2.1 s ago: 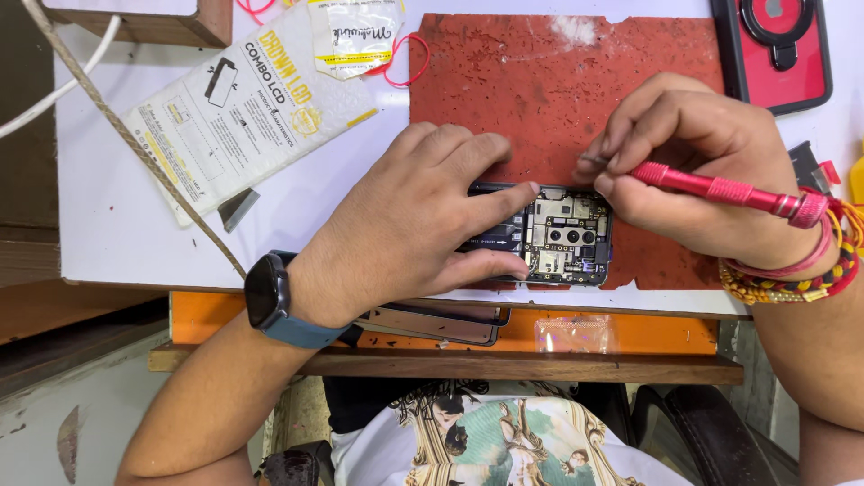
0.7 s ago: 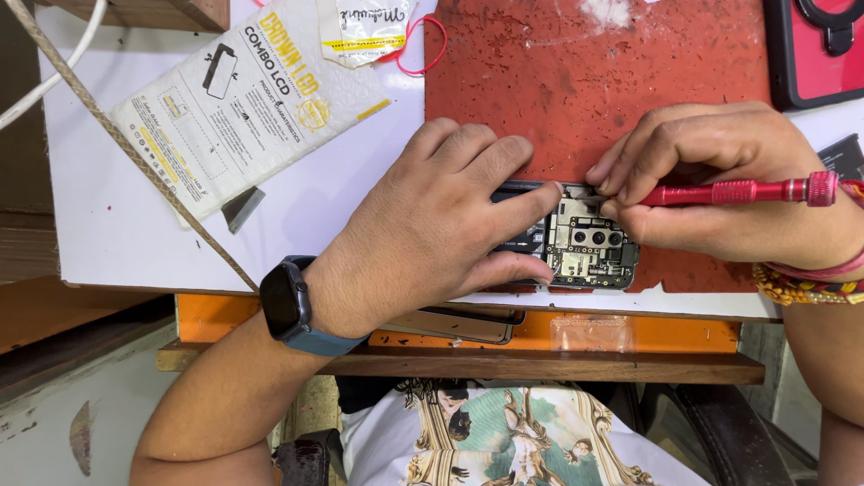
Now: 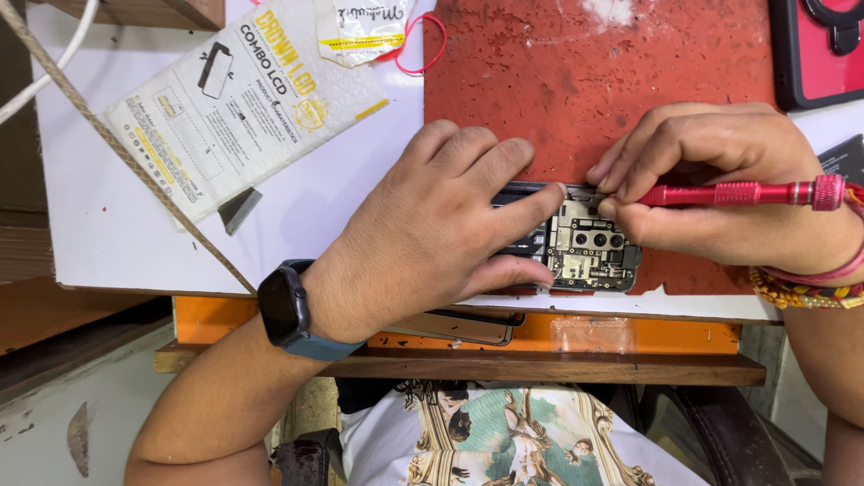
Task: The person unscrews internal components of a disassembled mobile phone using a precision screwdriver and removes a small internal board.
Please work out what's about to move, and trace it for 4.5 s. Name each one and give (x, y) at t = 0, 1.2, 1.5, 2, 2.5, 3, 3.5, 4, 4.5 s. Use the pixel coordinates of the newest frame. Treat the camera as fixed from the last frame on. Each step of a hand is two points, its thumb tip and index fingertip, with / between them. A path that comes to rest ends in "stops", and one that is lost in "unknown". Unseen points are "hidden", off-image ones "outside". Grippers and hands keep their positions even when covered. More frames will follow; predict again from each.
red precision screwdriver: (726, 194) (692, 224) (792, 202) (699, 182) (694, 145) (594, 157) (598, 156) (544, 148) (546, 176)
left hand: (541, 286)/(548, 200) (542, 281)/(531, 205) (533, 255)/(526, 206) (500, 214)/(525, 174) (469, 191)/(486, 151) (475, 218)/(483, 209) (477, 220)/(484, 205) stops
right hand: (615, 214)/(638, 207) (625, 198)/(606, 187) (689, 171)/(662, 170) (636, 199)/(670, 152) (683, 152)/(685, 115) (578, 176)/(606, 117) (580, 176)/(610, 123) (547, 172)/(534, 121) (536, 209)/(535, 148)

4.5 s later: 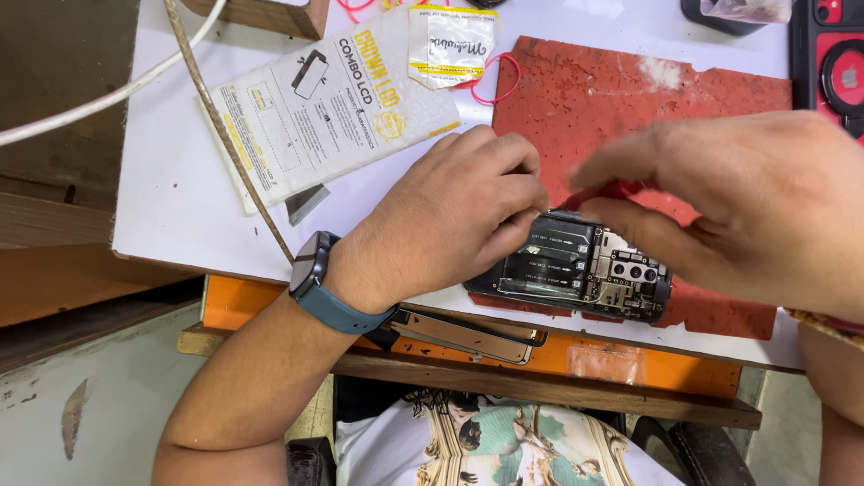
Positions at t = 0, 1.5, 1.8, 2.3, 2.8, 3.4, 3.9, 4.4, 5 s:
red precision screwdriver: (610, 189) (610, 185) (612, 182) (596, 186) (656, 194) (636, 202) (637, 201) (629, 192) (564, 252)
left hand: (528, 221)/(533, 209) (484, 196)/(535, 161) (487, 198)/(523, 187) (496, 208)/(521, 210) (500, 210)/(524, 212) (501, 210)/(524, 210) (498, 197)/(539, 174) (444, 283)/(501, 168) (463, 281)/(505, 204)
right hand: (595, 218)/(605, 163) (576, 215)/(587, 162) (578, 209)/(587, 162) (586, 218)/(586, 175) (649, 204)/(664, 202) (646, 221)/(657, 211) (627, 216)/(628, 202) (616, 227)/(602, 181) (552, 283)/(542, 248)

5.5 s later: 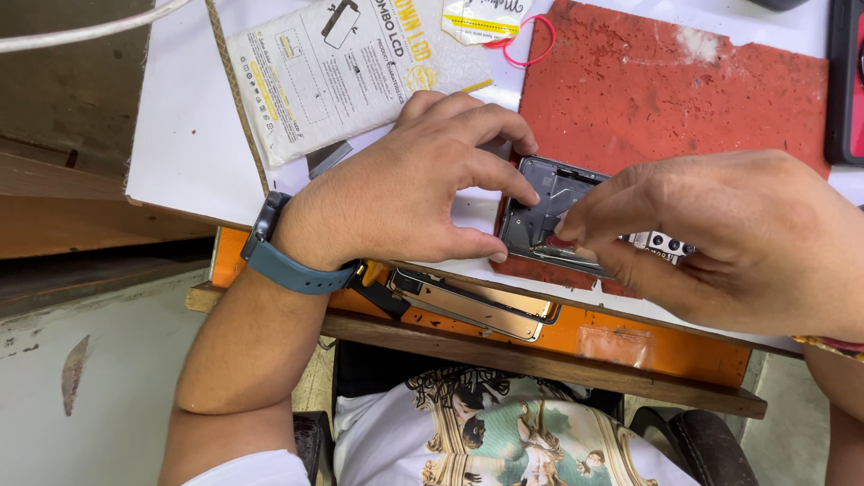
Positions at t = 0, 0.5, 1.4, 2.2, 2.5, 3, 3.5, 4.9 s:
red precision screwdriver: (564, 240) (573, 232) (588, 220) (834, 53) (840, 88) outside (835, 118) (716, 155)
left hand: (496, 271)/(525, 209) (496, 268)/(524, 209) (493, 267)/(526, 200) (510, 206)/(528, 169) (506, 158)/(512, 124) (470, 133)/(448, 44) (489, 150)/(492, 75) (491, 174)/(502, 110)
right hand: (600, 258)/(594, 232) (607, 280)/(591, 263) (603, 249)/(621, 194) (810, 91)/(795, 112) (802, 89)/(809, 55) (844, 96)/(841, 98) (850, 94)/(837, 98) (679, 181)/(702, 166)

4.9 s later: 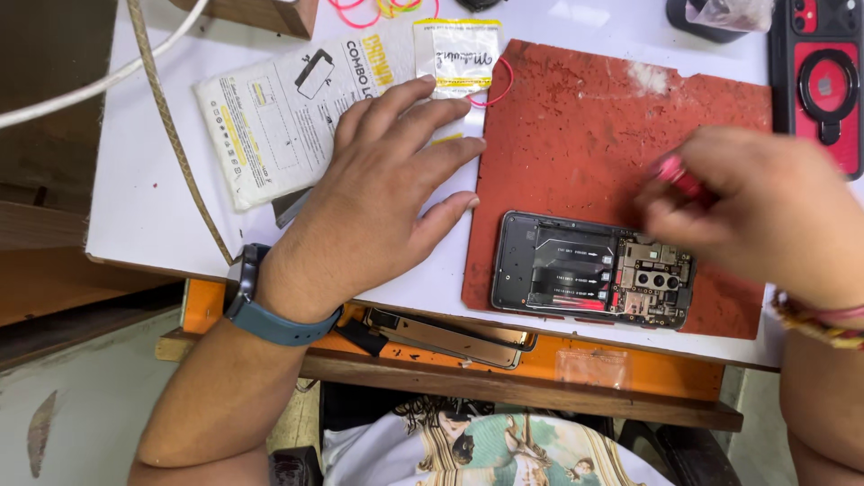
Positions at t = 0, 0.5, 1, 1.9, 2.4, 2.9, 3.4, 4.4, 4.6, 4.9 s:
red precision screwdriver: (680, 181) (544, 283) (557, 306) (546, 326) (562, 325) (677, 298) (620, 277) (559, 268) (568, 285) (588, 263)
left hand: (469, 208)/(476, 148) (472, 209)/(480, 152) (470, 203)/(478, 147) (467, 199)/(475, 149) (468, 199)/(475, 151) (497, 245)/(491, 142) (500, 258)/(498, 130) (500, 257)/(495, 145) stops
right hand: (648, 206)/(668, 192) (546, 296)/(537, 271) (561, 314)/(530, 276) (577, 304)/(524, 277) (569, 317)/(529, 282) (662, 294)/(631, 264) (584, 290)/(605, 264) (550, 296)/(560, 258) (552, 303)/(555, 274) (567, 297)/(569, 247)

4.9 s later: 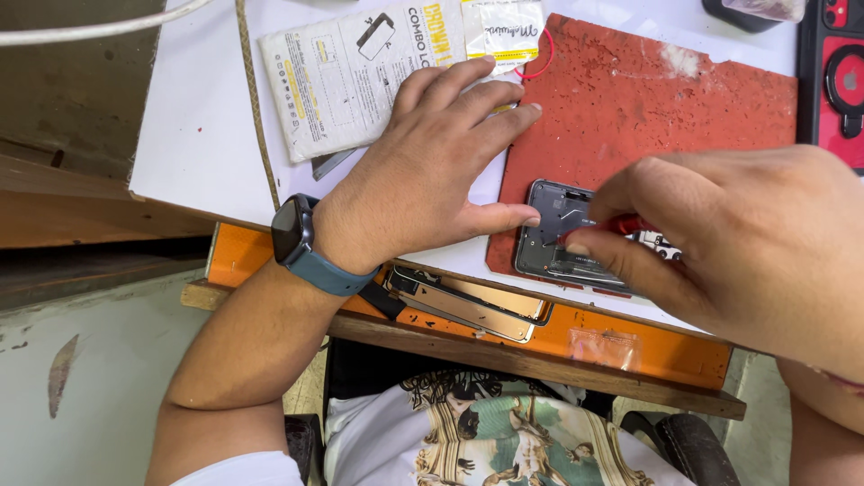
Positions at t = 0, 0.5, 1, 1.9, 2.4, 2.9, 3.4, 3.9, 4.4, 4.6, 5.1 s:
red precision screwdriver: (614, 227) (587, 238) (598, 241) (594, 237) (601, 243) (724, 172) (853, 97) (833, 113) (643, 222) (630, 230) (840, 142)
opened phone with exposed circuit board: (613, 244) (613, 244) (613, 244) (613, 244) (613, 244) (613, 244) (613, 244) (613, 244) (605, 250) (603, 250) (766, 153)
left hand: (528, 224)/(530, 112) (528, 222)/(533, 112) (532, 224)/(535, 112) (528, 222)/(531, 116) (529, 222)/(528, 119) (528, 222)/(527, 119) (516, 206)/(523, 115) (508, 206)/(516, 118) (476, 145)/(491, 92) (478, 156)/(493, 98) (487, 162)/(500, 102)
right hand: (592, 260)/(596, 211) (597, 273)/(611, 235) (596, 273)/(620, 232) (585, 272)/(603, 231) (589, 269)/(597, 236) (585, 287)/(611, 252) (819, 111)/outside (778, 136)/(804, 97) (628, 309)/(628, 189) (627, 310)/(632, 192) (772, 244)/(784, 119)

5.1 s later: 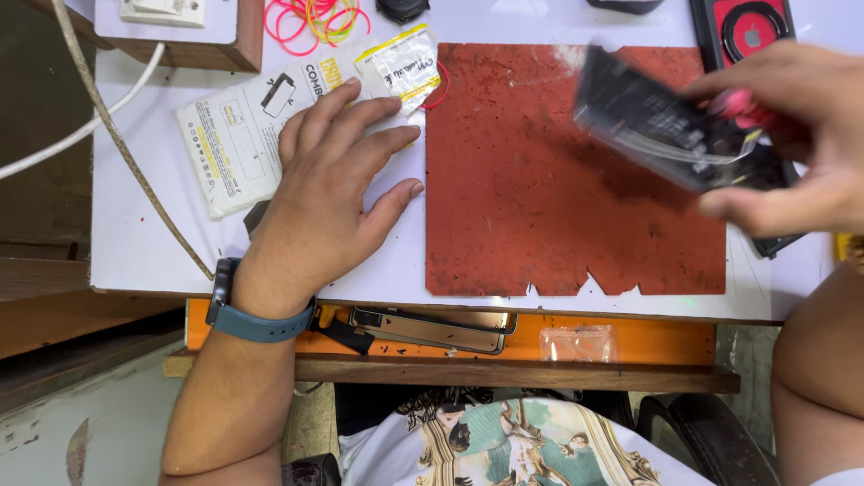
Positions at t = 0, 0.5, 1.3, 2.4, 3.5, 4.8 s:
red precision screwdriver: (743, 111) (589, 235) (691, 338) (636, 338) (676, 341) (666, 367)
opened phone with exposed circuit board: (682, 132) (564, 257) (567, 275) stops
orange drawer with wooden front: (451, 347) (451, 347) (451, 347) (458, 345) (474, 384) (474, 384)
left hand: (414, 193)/(412, 137) (404, 196)/(407, 152) (415, 183)/(416, 145) (455, 254)/(470, 232) (490, 147)/(496, 130) (490, 170)/(495, 143)
right hand: (704, 219)/(690, 97) (593, 315)/(582, 198) (651, 364)/(617, 341) (606, 347)/(609, 318) (661, 337)/(677, 344) (646, 385)/(665, 362)

